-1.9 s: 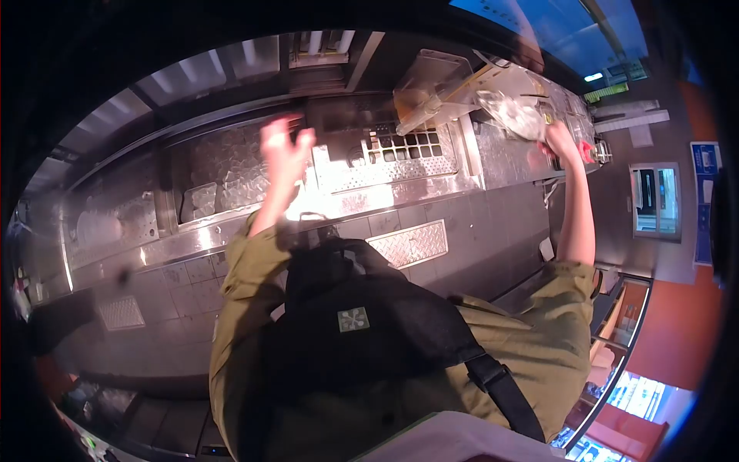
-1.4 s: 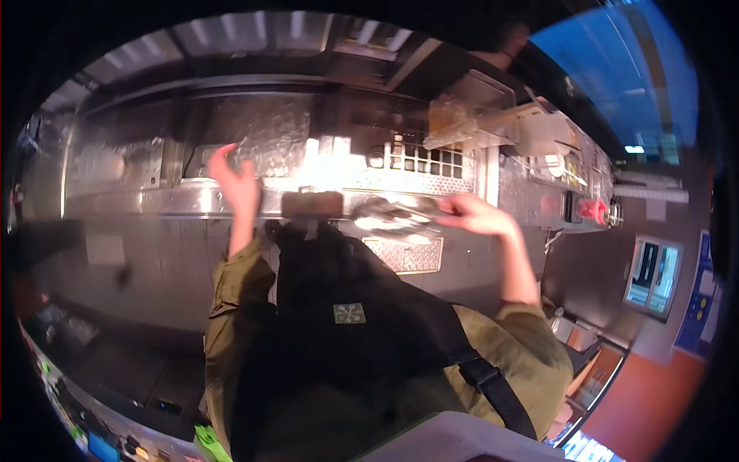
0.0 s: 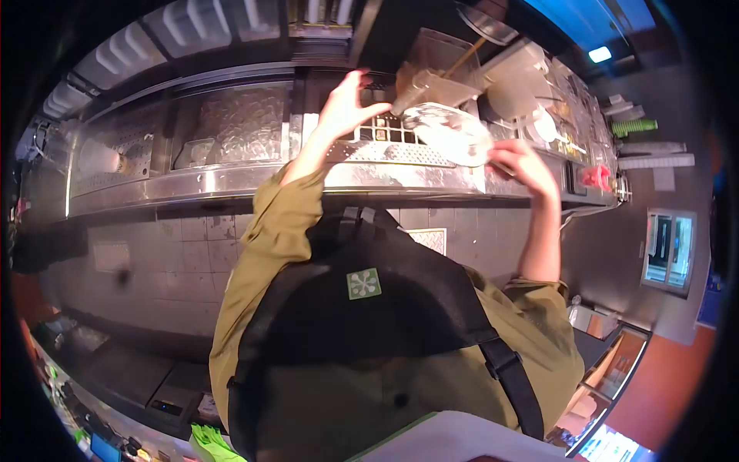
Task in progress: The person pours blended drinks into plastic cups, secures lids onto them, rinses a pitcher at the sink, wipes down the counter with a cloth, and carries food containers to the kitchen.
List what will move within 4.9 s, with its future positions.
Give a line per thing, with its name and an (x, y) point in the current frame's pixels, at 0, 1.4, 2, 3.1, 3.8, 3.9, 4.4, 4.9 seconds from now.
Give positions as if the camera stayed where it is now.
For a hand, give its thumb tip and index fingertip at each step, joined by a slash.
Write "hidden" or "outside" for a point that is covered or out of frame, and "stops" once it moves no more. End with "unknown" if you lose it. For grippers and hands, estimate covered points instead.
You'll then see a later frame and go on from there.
metal ice scoop: (453, 135) (483, 139) (182, 158) hidden hidden hidden hidden hidden
clear square container of yellow fruit: (436, 72) (357, 115) (126, 351) (23, 232) hidden hidden hidden hidden
translucent plastic cup with toppings at the bottom: (98, 158) (98, 158) (98, 158) (25, 191) hidden (24, 183) stops
left hand: (386, 106)/(363, 70) (310, 130)/(322, 146) (146, 373)/(155, 369) (23, 245)/(24, 244) unknown
right hand: (492, 154)/(493, 167) (502, 168)/(484, 157) (184, 148)/(188, 153) (27, 198)/(25, 180) (26, 181)/(26, 176) unknown

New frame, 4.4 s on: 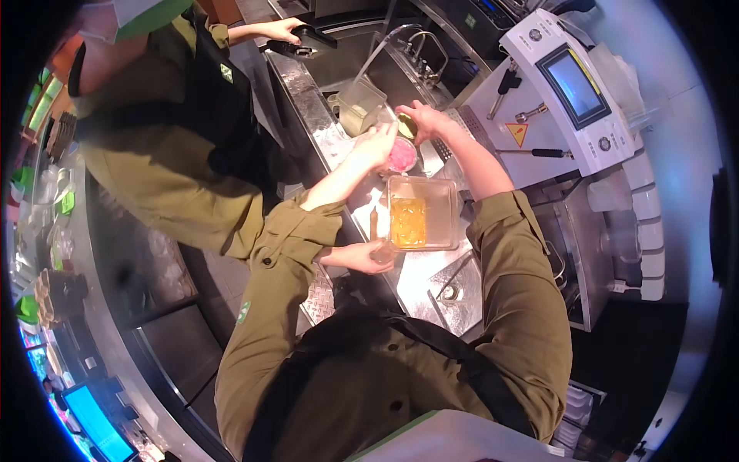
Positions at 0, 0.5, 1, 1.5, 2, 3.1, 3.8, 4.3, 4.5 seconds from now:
cup of pink blended drink: (400, 156) (404, 162) (401, 164) (424, 206) (208, 399) (105, 396) (100, 390) stops
cup of green blended drink: (405, 127) (451, 131) (479, 132) (496, 280) (291, 334) (92, 355) (83, 351) (67, 336) (49, 312)
left hand: (381, 167)/(393, 122) (399, 173)/(436, 129) (401, 170)/(440, 131) (414, 235)/(453, 160) (221, 413)/(162, 391) (106, 395)/(91, 406) (86, 358)/(69, 353) (64, 330)/(58, 349) (48, 306)/(38, 320)
right hand: (420, 143)/(396, 108) (460, 151)/(454, 107) (487, 159)/(492, 108) (512, 312)/(505, 262) (311, 360)/(259, 347) (93, 352)/(88, 365) (92, 314)/(94, 315) (72, 335)/(58, 318) (62, 329)/(44, 298)

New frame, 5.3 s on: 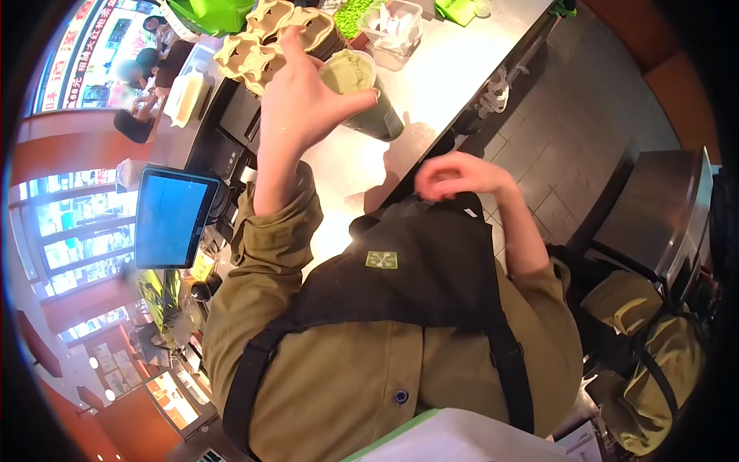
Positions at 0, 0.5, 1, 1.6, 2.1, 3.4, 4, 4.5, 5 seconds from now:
cup of green blended drink: (359, 90) (366, 85) (358, 89) (357, 102) (368, 117) (280, 157) (299, 180) stops
left hand: (367, 94)/(300, 32) (373, 89)/(318, 26) (376, 97)/(322, 19) (375, 120)/(333, 18) (383, 128)/(343, 20) (282, 159)/(224, 145) (305, 183)/(250, 164) (268, 211)/(255, 212) (304, 156)/(295, 160)
right hand: (436, 192)/(424, 191) (433, 101)/(431, 101) (365, 125)/(403, 81) (391, 121)/(390, 74) (430, 109)/(400, 91) (361, 127)/(324, 95) outside outside outside

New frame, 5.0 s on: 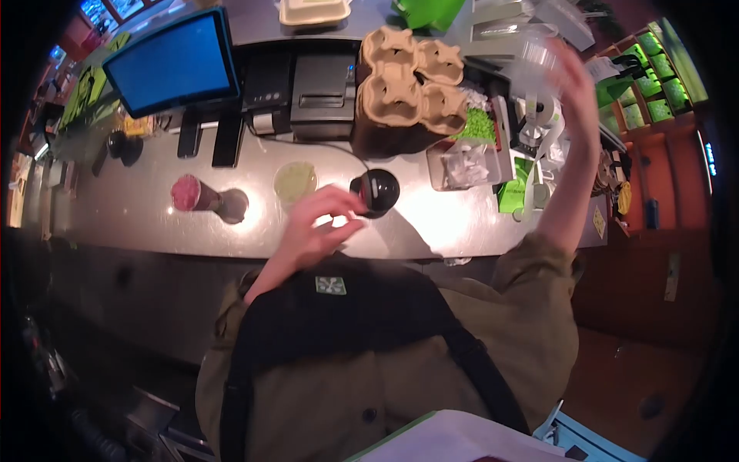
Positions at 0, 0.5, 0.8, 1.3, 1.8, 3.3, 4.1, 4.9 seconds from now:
cup of green blended drink: (297, 184) (297, 184) (297, 184) (297, 184) (297, 184) (299, 181) (280, 178) (282, 183)
stack of clear dome lids: (536, 64) (426, 208) (426, 208) (425, 206) (451, 206) (423, 211) stops
clear dome lid: hidden hidden hidden hidden (422, 218) (295, 179) (276, 175) (274, 184)
left hand: (360, 228)/(351, 222) (277, 283)/(274, 296) (302, 280)/(300, 290) (418, 246)/(411, 204) (427, 241)/(421, 198) (314, 200)/(277, 142) (288, 199)/(264, 140) (288, 204)/(269, 158)
right hand: (548, 71)/(543, 42) (435, 255)/(445, 253) (378, 274)/(367, 283) (419, 221)/(436, 192) (438, 221)/(454, 197) (318, 178)/(309, 164) (323, 179)/(322, 162) (301, 198)/(302, 193)

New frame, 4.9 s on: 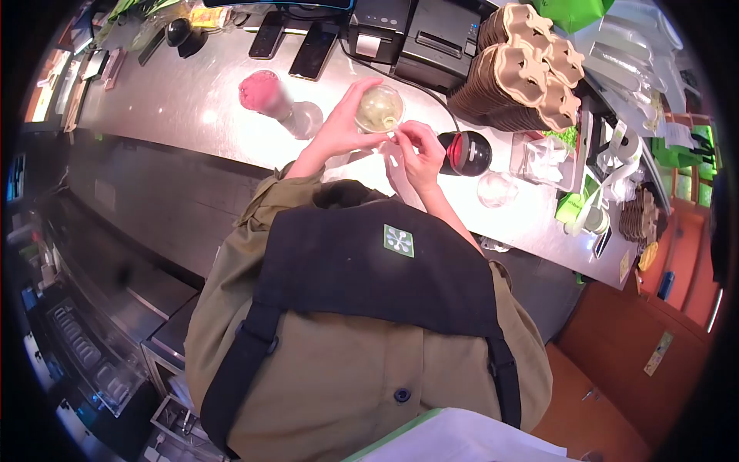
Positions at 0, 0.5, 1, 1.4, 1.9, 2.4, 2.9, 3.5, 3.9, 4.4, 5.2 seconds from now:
cup of green blended drink: (379, 111) (380, 108) (381, 108) (382, 107) (384, 108) (389, 108) (393, 126) (320, 428) outside (363, 457) outside
clear dome lid: (379, 109) (378, 106) (378, 107) (379, 106) (378, 105) (384, 104) (378, 136) (322, 449) outside outside outside
left hand: (387, 136)/(381, 80) (388, 134)/(377, 81) (386, 133)/(376, 81) (387, 132)/(373, 80) (384, 129)/(370, 80) (387, 125)/(367, 75) (396, 154)/(362, 112) (330, 446)/(314, 461) outside outside outside
right hand: (399, 134)/(402, 129) (397, 133)/(404, 121) (437, 110)/(441, 106) (412, 114)/(411, 102) (399, 118)/(394, 114) (401, 120)/(393, 116) (379, 153)/(386, 126) (331, 425)/(312, 433) outside (357, 457)/(354, 453) outside

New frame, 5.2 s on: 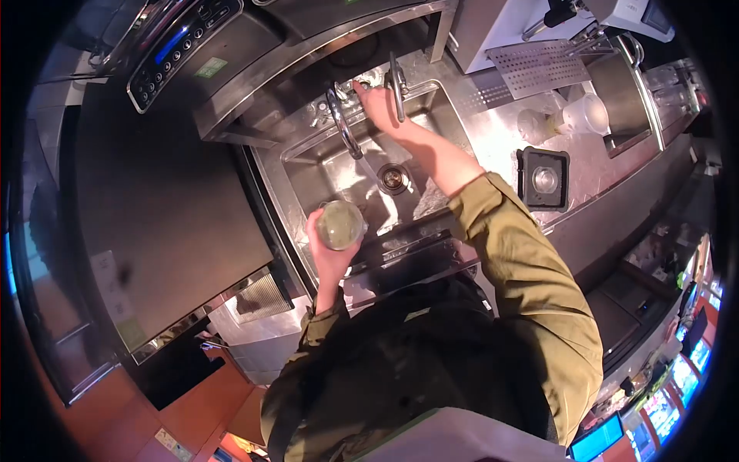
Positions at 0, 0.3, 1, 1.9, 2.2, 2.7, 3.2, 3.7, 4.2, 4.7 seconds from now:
cup of green blended drink: (341, 225) (331, 246) (563, 365) (556, 442) stops
clear dome lid: (339, 225) (329, 247) (565, 372) (557, 445) stops
clear dome lid: hidden hidden hidden hidden (496, 456) (554, 459) (570, 433) stops
left hand: (361, 235)/(322, 209) (357, 261)/(305, 233) (551, 386)/(579, 374) (552, 446)/(562, 450) (547, 452)/(560, 452) (551, 461)/(556, 459) (566, 438)/(573, 435) (566, 436)/(574, 437) (573, 431)/(566, 429) (568, 437)/(574, 430)
right hand: (368, 98)/(358, 79) (375, 103)/(367, 112) (470, 378)/(473, 373) outside (496, 456)/(493, 461) (546, 458)/outside (566, 436)/(566, 435) (561, 436)/(560, 433) (563, 436)/(563, 434) (564, 441)/(565, 439)

